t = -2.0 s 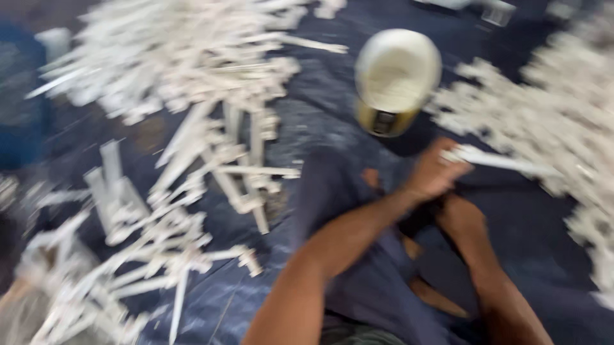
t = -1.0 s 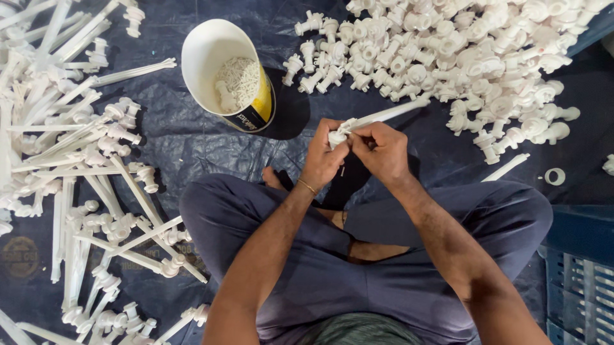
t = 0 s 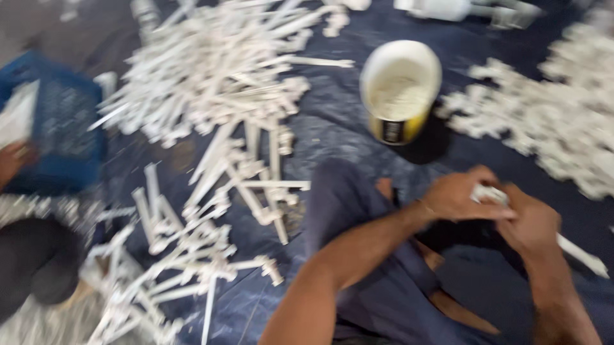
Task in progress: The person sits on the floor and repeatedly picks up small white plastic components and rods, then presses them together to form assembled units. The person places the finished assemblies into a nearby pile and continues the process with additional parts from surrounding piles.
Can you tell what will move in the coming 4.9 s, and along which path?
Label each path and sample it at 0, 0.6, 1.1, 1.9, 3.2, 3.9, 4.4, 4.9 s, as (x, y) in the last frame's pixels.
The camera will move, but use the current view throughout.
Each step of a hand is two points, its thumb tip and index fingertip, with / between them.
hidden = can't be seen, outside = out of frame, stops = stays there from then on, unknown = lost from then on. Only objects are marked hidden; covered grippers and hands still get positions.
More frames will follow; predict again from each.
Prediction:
white plastic rod with valve fitting: (537, 228) (504, 188) hidden hidden hidden hidden hidden hidden
left hand: (504, 213)/(494, 184) (506, 192)/(498, 178) (479, 157)/(463, 150) (477, 179)/(469, 174) (481, 190)/(474, 181) (481, 189)/(476, 179) (482, 192)/(477, 182) (485, 195)/(480, 185)
right hand: (491, 199)/(502, 195) (498, 191)/(505, 188) (581, 185)/(571, 171) outside outside outside outside outside

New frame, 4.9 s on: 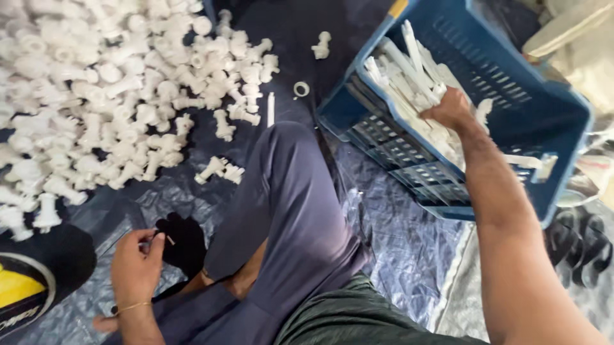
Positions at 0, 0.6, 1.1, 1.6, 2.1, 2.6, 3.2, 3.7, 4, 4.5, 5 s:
bunch of white plastic rods: (434, 94) (510, 54) (159, 222) (116, 241) (138, 227) stops
white plastic rod: hidden hidden hidden hidden (166, 171) (147, 167) (155, 215) (184, 212) (193, 206) (120, 208) (119, 209)
white plastic valve fitting: hidden hidden hidden hidden hidden (84, 238) (108, 266) (142, 261) (148, 257) (96, 272) (97, 271)
small white pin: (171, 240) (171, 240) (171, 240) (171, 240) (171, 240) (171, 240) (171, 240) (171, 240) (171, 240) (171, 240) (157, 242)
left hand: (162, 236)/(152, 234) (154, 239)/(141, 237) (155, 252)/(145, 252) (165, 251)/(153, 252) (119, 247)/(97, 242) (101, 238)/(81, 233) (118, 253)/(106, 246) (156, 249)/(138, 241) (158, 245)/(157, 239) (110, 254)/(105, 252) (108, 255)/(98, 253)
right hand: (420, 116)/(441, 95) (487, 74)/(506, 54) (244, 186)/(213, 160) (190, 192)/(173, 175) (180, 170)/(169, 164) (160, 164)/(141, 164) (149, 265)/(126, 224) (163, 256)/(157, 229) (157, 258)/(171, 229) (153, 256)/(133, 251) (184, 255)/(175, 251)

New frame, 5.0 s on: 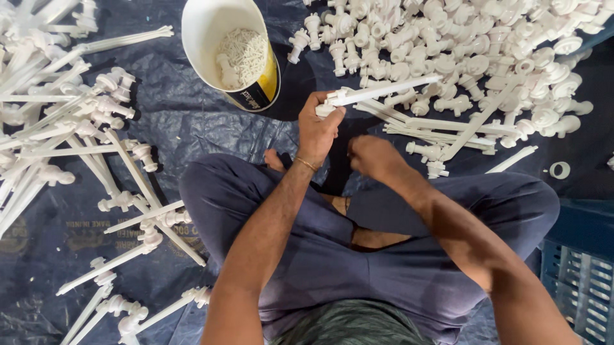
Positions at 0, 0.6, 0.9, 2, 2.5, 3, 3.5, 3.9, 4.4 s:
white plastic rod: (384, 90) (410, 119) (406, 119) (402, 145) (410, 146) (410, 146) (411, 147) (412, 146) (411, 141)
white plastic valve fitting: (325, 109) (351, 124) (352, 126) (359, 139) (361, 144) (360, 145) (359, 145) (362, 147) (362, 141)
small white pin: (358, 143) (368, 123) (366, 123) (374, 147) (370, 150) (368, 151) (368, 151) hidden hidden
left hand: (342, 108)/(337, 99) (366, 130)/(364, 116) (366, 130)/(363, 117) (368, 133)/(364, 119) (357, 119)/(362, 112) (356, 118)/(361, 111) (357, 119)/(362, 113) (361, 123)/(365, 115) (353, 111)/(357, 104)
right hand: (355, 158)/(353, 149) (371, 126)/(376, 118) (367, 126)/(374, 121) (361, 157)/(373, 127) (352, 165)/(370, 138) (352, 166)/(369, 140) (353, 165)/(369, 144) (355, 163)/(374, 147) (360, 155)/(375, 135)

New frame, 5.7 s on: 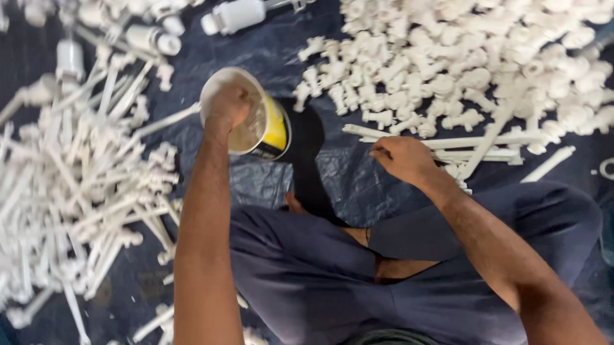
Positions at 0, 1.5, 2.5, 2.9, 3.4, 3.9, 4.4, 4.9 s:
white plastic rod: hidden (418, 146) (428, 62) (516, 63) (403, 96) (396, 152) (407, 156) (410, 159)
white plastic valve fitting: hidden hidden hidden hidden (338, 162) (346, 153) (351, 164) (352, 166)
left hand: (249, 98)/(248, 93) (355, 181)/(354, 179) (368, 142)/(366, 128) (375, 124)/(376, 114) (343, 171)/(337, 151) (359, 157)/(352, 145) (365, 169)/(363, 147) (365, 169)/(364, 155)
right hand: (374, 155)/(377, 150) (387, 146)/(390, 139) (430, 101)/(431, 88) (481, 84)/(500, 67) (404, 115)/(397, 109) (368, 154)/(365, 138) (365, 174)/(376, 150) (358, 176)/(374, 156)

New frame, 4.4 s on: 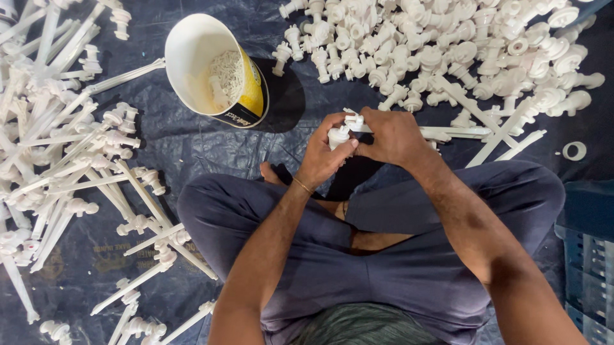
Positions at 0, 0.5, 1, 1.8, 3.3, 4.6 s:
white plastic rod: (398, 129) (401, 132) (405, 134) (355, 82) (362, 97) (406, 144)
white plastic valve fitting: (339, 137) (339, 139) (335, 138) (303, 114) (330, 129) (343, 139)
left hand: (354, 143)/(352, 118) (354, 142)/(353, 127) (346, 137)/(348, 134) (315, 114)/(310, 109) (343, 129)/(335, 112) (362, 145)/(348, 124)
right hand: (352, 148)/(366, 122) (346, 149)/(363, 128) (341, 144)/(369, 132) (357, 150)/(355, 142) (343, 126)/(349, 124) (341, 136)/(353, 134)

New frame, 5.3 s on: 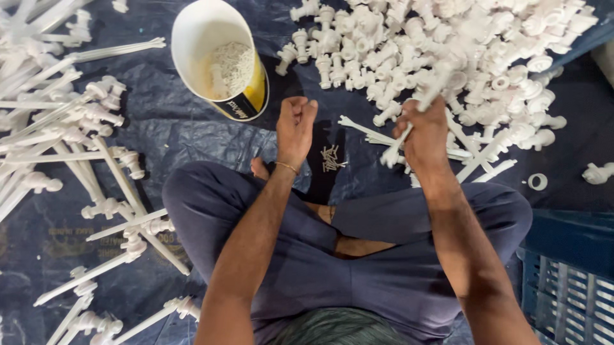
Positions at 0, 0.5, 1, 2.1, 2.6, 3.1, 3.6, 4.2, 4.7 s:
white plastic rod: (420, 110) (406, 141) (398, 139) (384, 103) (396, 139) (397, 149) (399, 148) (362, 94) (369, 99)
white plastic valve fitting: hidden (381, 116) (319, 126) (330, 132) (330, 127) (341, 141) (340, 140) (306, 117) (314, 122)
left hand: (312, 101)/(304, 100) (331, 121)/(324, 116) (333, 120)/(326, 118) (346, 130)/(346, 124) (346, 129)/(345, 115) (354, 148)/(349, 133) (354, 145)/(353, 136) (322, 115)/(315, 109) (333, 121)/(324, 113)
right hand: (407, 108)/(412, 94) (369, 127)/(376, 113) (359, 135)/(363, 123) (390, 108)/(392, 90) (359, 128)/(362, 109) (347, 154)/(360, 132) (344, 150)/(362, 130) (350, 162)/(343, 157) (350, 141)/(349, 132)

